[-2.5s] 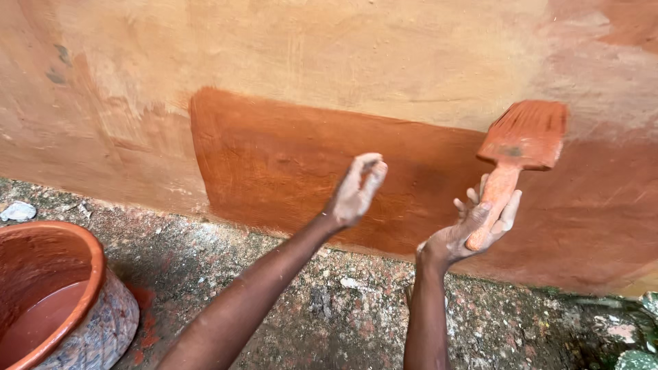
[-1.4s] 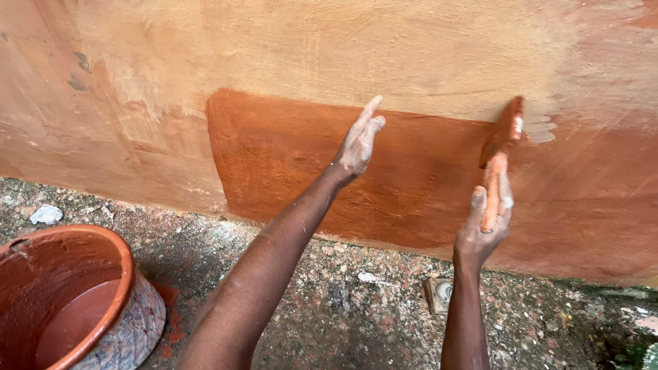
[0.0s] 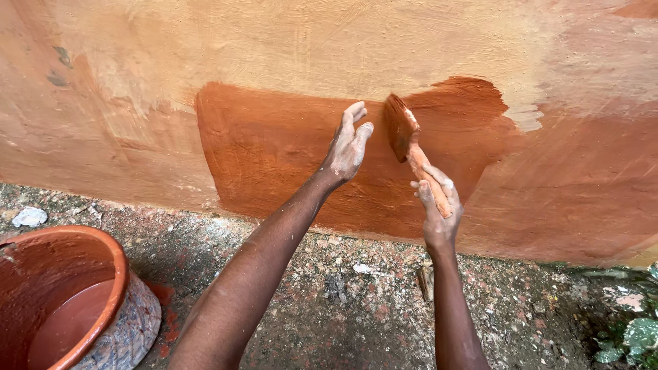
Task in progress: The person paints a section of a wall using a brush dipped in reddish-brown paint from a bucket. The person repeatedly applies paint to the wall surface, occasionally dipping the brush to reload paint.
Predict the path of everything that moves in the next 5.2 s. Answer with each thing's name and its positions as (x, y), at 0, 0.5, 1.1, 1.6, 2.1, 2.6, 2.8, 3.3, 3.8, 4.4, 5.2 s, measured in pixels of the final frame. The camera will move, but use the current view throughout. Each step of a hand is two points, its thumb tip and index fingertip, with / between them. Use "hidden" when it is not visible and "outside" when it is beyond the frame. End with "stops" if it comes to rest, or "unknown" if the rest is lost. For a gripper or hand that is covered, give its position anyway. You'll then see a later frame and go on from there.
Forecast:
paint-covered wide brush: (415, 152) (497, 158) (432, 132) (420, 125) (459, 131) (348, 118) (355, 120) (403, 125) (321, 127) (300, 117) (247, 101)
left hand: (368, 124)/(357, 103) (350, 123)/(347, 102) (271, 149)/(285, 105) (270, 157)/(285, 118) (286, 162)/(302, 128) (295, 160)/(310, 134) (292, 159)/(310, 135) (310, 163)/(316, 138) (348, 193)/(323, 146) (326, 165)/(306, 139) (249, 145)/(228, 120)
right hand: (425, 184)/(428, 168) (483, 177)/(495, 172) (435, 164)/(444, 155) (419, 154)/(425, 144) (452, 159)/(461, 152) (352, 150)/(357, 138) (364, 151)/(371, 138) (390, 147)/(403, 141) (318, 171)/(337, 139) (314, 170)/(322, 144) (296, 184)/(305, 162)

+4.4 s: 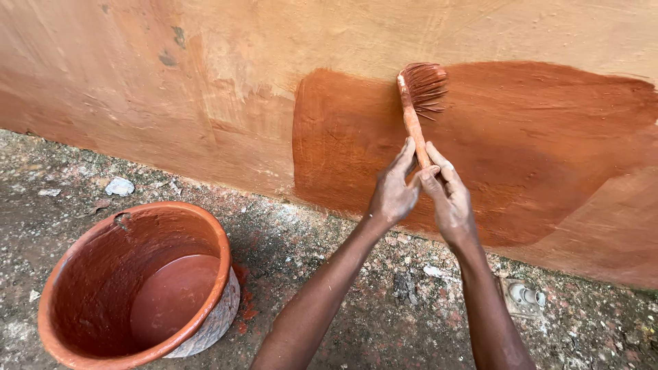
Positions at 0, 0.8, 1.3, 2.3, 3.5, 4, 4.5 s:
paint-covered wide brush: (411, 118) (353, 98) (263, 99) (300, 91) (395, 101) (438, 127) (543, 126)
left hand: (432, 171)/(407, 141) (348, 142)/(331, 115) (286, 141)/(261, 120) (303, 134)/(292, 115) (393, 147)/(378, 120) (430, 182)/(430, 143) (387, 151)/(381, 125)
right hand: (426, 175)/(432, 149) (405, 188)/(409, 165) (414, 182)/(414, 164) (419, 183)/(416, 172) (418, 174)/(417, 158) (430, 162)/(451, 142) (538, 161)/(562, 152)

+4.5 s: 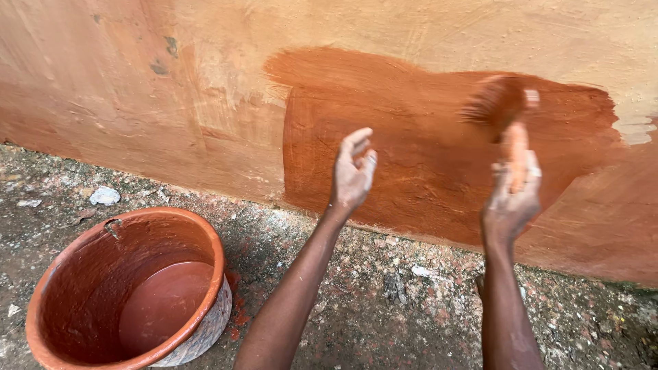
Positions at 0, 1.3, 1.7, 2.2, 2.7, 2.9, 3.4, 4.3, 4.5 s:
paint-covered wide brush: (514, 129) (591, 154) (502, 144) (643, 182) (572, 167) (640, 167) (553, 150) (573, 143) (644, 160)
left hand: (373, 155)/(367, 131) (372, 159)/(370, 146) (427, 181)/(424, 166) (441, 192)/(438, 177) (523, 219)/(518, 201) (514, 216)/(511, 201) (496, 199)/(494, 185) (458, 177)/(466, 163) (448, 172)/(456, 160)
right hand: (511, 162)/(532, 153) (566, 182)/(597, 171) (527, 184)/(532, 165) (626, 216)/(650, 212) (611, 211)/(606, 191) (647, 204)/(653, 190) (591, 192)/(581, 172) (611, 182)/(605, 167) (636, 189)/(651, 180)

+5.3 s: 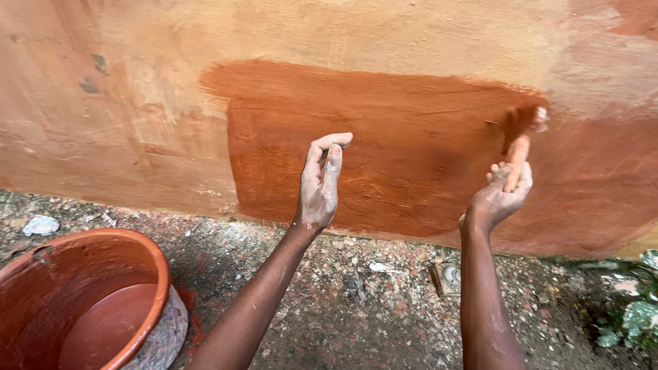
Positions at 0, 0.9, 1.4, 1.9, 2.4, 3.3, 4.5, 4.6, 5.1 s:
paint-covered wide brush: (521, 143) (497, 144) (344, 120) (324, 114) (317, 121) (267, 112) (250, 106) (223, 104) (347, 119)
left hand: (336, 151)/(346, 139) (299, 142)/(308, 129) (363, 168)/(347, 145) (337, 162)/(324, 138) (317, 157)/(304, 139) (297, 147)/(267, 130) (251, 151)/(233, 131) (231, 147)/(210, 130) (329, 155)/(324, 133)
right hand: (511, 161)/(523, 156) (487, 162)/(501, 156) (368, 152)/(363, 141) (347, 159)/(345, 145) (327, 171)/(324, 152) (337, 172)/(321, 170) (344, 168)/(335, 164) stops

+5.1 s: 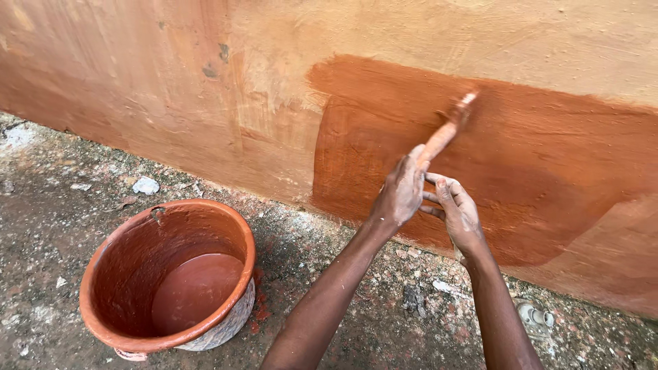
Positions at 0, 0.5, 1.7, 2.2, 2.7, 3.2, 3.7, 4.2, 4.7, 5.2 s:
paint-covered wide brush: (448, 131) (305, 94) (521, 153) (562, 158) (510, 143) (554, 156) (520, 170) (517, 176) (546, 157) (409, 184)
left hand: (421, 165)/(419, 141) (307, 138)/(293, 120) (431, 188)/(432, 165) (398, 165)/(395, 152) (402, 149)/(411, 131) (401, 149)/(408, 134) (400, 162)/(405, 153) (406, 164)/(413, 159) (389, 168)/(392, 164) (387, 186)/(375, 198)
right hand: (442, 180)/(427, 175) (450, 182)/(434, 180) (520, 188)/(527, 177) (559, 177)/(553, 163) (511, 178)/(517, 166) (534, 179)/(552, 171) (525, 207)/(528, 196) (507, 204)/(519, 193) (538, 189)/(549, 180) (419, 208)/(423, 198)

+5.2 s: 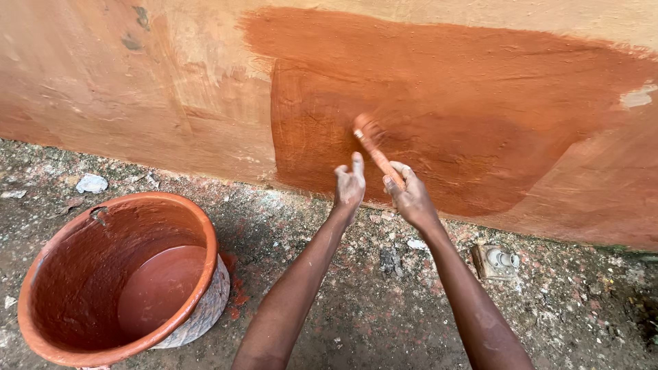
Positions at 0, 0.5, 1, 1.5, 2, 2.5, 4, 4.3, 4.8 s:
paint-covered wide brush: (374, 152) (450, 105) (375, 150) (316, 168) (300, 116) (312, 133) (422, 184) (498, 174) (392, 207)
left hand: (353, 156)/(343, 171) (366, 156)/(375, 168) (362, 173)/(375, 185) (320, 167)/(329, 175) (289, 145)/(302, 146) (305, 145)/(315, 146) (382, 214)/(379, 202) (377, 210)/(375, 198) (374, 200)/(372, 187)
right hand: (386, 176)/(390, 165) (429, 146)/(458, 127) (364, 201)/(370, 176) (355, 221)/(357, 206) (348, 216)/(348, 200) (354, 214)/(354, 203) (428, 195)/(437, 188) (491, 182)/(505, 176) (404, 223)/(405, 209)

